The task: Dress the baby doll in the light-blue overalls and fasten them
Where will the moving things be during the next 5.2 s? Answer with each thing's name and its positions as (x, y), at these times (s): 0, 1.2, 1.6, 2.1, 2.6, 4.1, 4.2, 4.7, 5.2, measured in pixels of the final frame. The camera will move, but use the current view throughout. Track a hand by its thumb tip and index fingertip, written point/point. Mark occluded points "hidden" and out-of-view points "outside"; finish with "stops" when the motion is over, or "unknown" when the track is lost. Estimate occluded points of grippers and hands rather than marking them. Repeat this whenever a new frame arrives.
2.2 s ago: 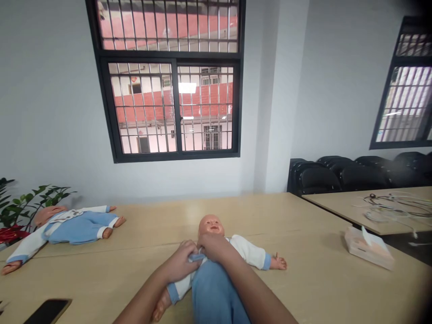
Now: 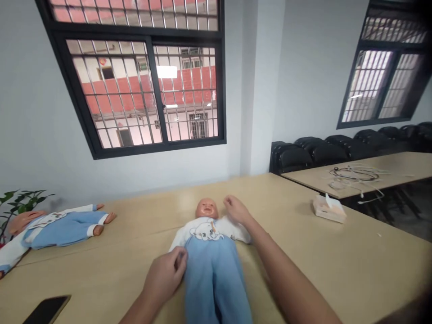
baby doll in white top and leggings: (210, 245) (204, 252) (196, 247) (194, 239) (191, 236) stops
light-blue overalls with animal bib: (214, 274) (198, 286) (201, 273) (205, 261) (199, 255) outside outside outside outside
left hand: (185, 256)/(186, 258) (214, 226)/(214, 230) (206, 227)/(200, 224) (201, 218)/(194, 218) (192, 227)/(191, 218) (211, 288)/(213, 270) outside/(225, 313) outside outside
right hand: (224, 204)/(221, 208) (228, 231)/(230, 234) (224, 235)/(234, 238) (226, 242)/(235, 241) (202, 303)/(209, 295) outside outside outside outside

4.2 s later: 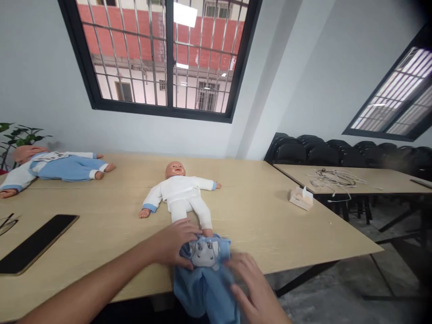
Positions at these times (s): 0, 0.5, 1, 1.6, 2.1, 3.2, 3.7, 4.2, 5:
light-blue overalls with animal bib: (205, 279) (199, 292) (191, 297) (189, 212) (193, 221) (205, 267) (206, 260) (193, 238) (193, 233)
left hand: (196, 263)/(201, 243) outside/(191, 286) (181, 268)/(194, 254) (181, 203)/(184, 193) (179, 211)/(185, 203) (192, 269)/(194, 267) (191, 268)/(196, 263) (179, 218)/(172, 214) (177, 213)/(182, 208)
right hand: (228, 286)/(223, 265) (215, 299)/(216, 296) (205, 280)/(197, 271) (190, 201)/(186, 196) (189, 215)/(185, 210) (175, 231)/(190, 232) (191, 192)/(188, 202) (186, 210)/(183, 202) (183, 209)/(182, 199)

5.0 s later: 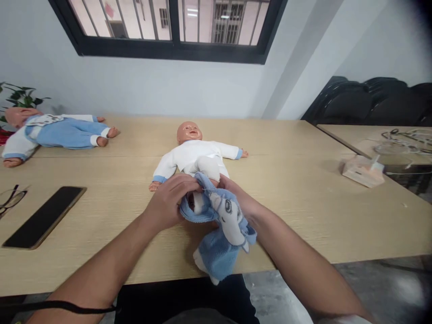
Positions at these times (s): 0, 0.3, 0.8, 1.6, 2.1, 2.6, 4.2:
light-blue overalls with animal bib: (220, 227) (215, 213) (216, 227) (211, 207) (207, 207) (215, 196) (207, 206)
left hand: (195, 196)/(202, 190) (200, 202)/(201, 181) (194, 208)/(196, 204) (196, 200)/(194, 203) (193, 195)/(197, 188) (197, 213)/(199, 197) unknown
right hand: (203, 192)/(202, 176) (203, 189)/(207, 182) (202, 202)/(196, 183) (210, 182)/(206, 173) (206, 190)/(202, 183) (220, 176)/(215, 171) (225, 183)/(211, 173)

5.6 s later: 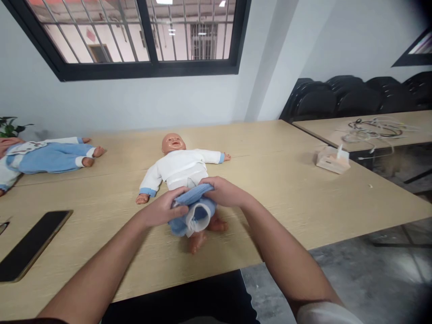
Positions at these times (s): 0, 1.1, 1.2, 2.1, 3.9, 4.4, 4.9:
light-blue overalls with animal bib: (193, 210) (195, 209) (195, 209) (192, 206) (192, 195) (197, 189) (194, 186)
right hand: (202, 193)/(200, 197) (204, 184)/(209, 175) (207, 172)/(210, 170) (197, 182)/(198, 165) (195, 175)/(202, 161) (210, 170)/(207, 165) (208, 183)/(201, 169)

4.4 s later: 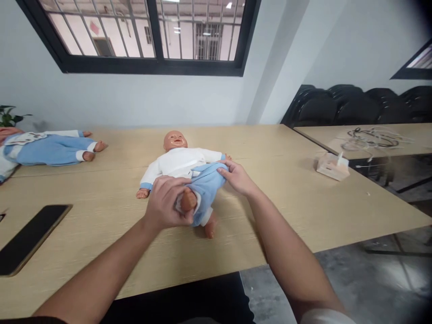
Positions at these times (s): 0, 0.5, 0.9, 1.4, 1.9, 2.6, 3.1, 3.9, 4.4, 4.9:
baby doll in white top and leggings: (185, 168) (185, 171) (186, 170) (186, 174) (186, 174) (186, 174) (186, 174) (189, 183) (191, 185) (183, 187)
light-blue overalls with animal bib: (201, 189) (198, 185) (200, 191) (200, 190) (201, 192) (202, 191) (202, 192) (204, 195) (197, 207) (182, 209)
left hand: (190, 204)/(190, 190) (218, 221)/(220, 204) (179, 180)/(181, 170) (180, 197)/(175, 189) (178, 199)/(174, 198) (185, 191)/(177, 197) (183, 214)/(191, 203) (172, 189)/(171, 187) (190, 238)/(172, 210) (162, 256)/(162, 243)
right hand: (215, 170)/(211, 165) (213, 184)/(206, 168) (218, 196)/(211, 176) (210, 235)/(206, 217) (222, 218)/(222, 212) (226, 218)/(227, 210) (240, 213)/(235, 206) (237, 265)/(234, 253) (186, 291)/(179, 272) (208, 215)/(204, 204)

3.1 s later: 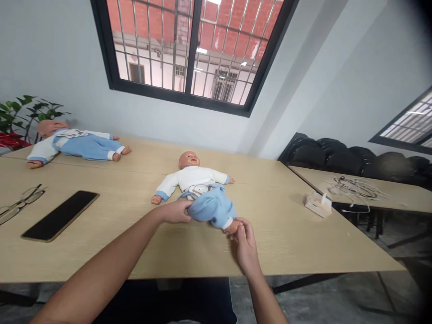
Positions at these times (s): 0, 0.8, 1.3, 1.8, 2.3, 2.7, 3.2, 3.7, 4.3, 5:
baby doll in white top and leggings: (197, 187) (200, 195) (201, 196) (196, 196) (197, 201) (198, 200) (198, 200) (200, 203) stops
light-blue overalls with animal bib: (210, 203) (209, 208) (206, 214) (194, 214) (193, 219) (192, 211) (194, 213) (199, 216) stops
left hand: (193, 219)/(200, 211) (184, 197)/(182, 195) (199, 238)/(185, 214) (177, 246)/(178, 236) (174, 265)/(181, 253) (165, 275)/(168, 265) (227, 305)/(226, 283) (186, 192)/(183, 193) (184, 188)/(182, 189) (177, 191)/(181, 189)
right hand: (241, 224)/(236, 219) (236, 263)/(233, 255) (191, 281)/(189, 263) (215, 221)/(212, 212) (225, 210)/(213, 206) (221, 198)/(220, 203) (209, 226)/(218, 205) (190, 189)/(191, 182) (190, 187)/(196, 190) (193, 190)/(190, 186)

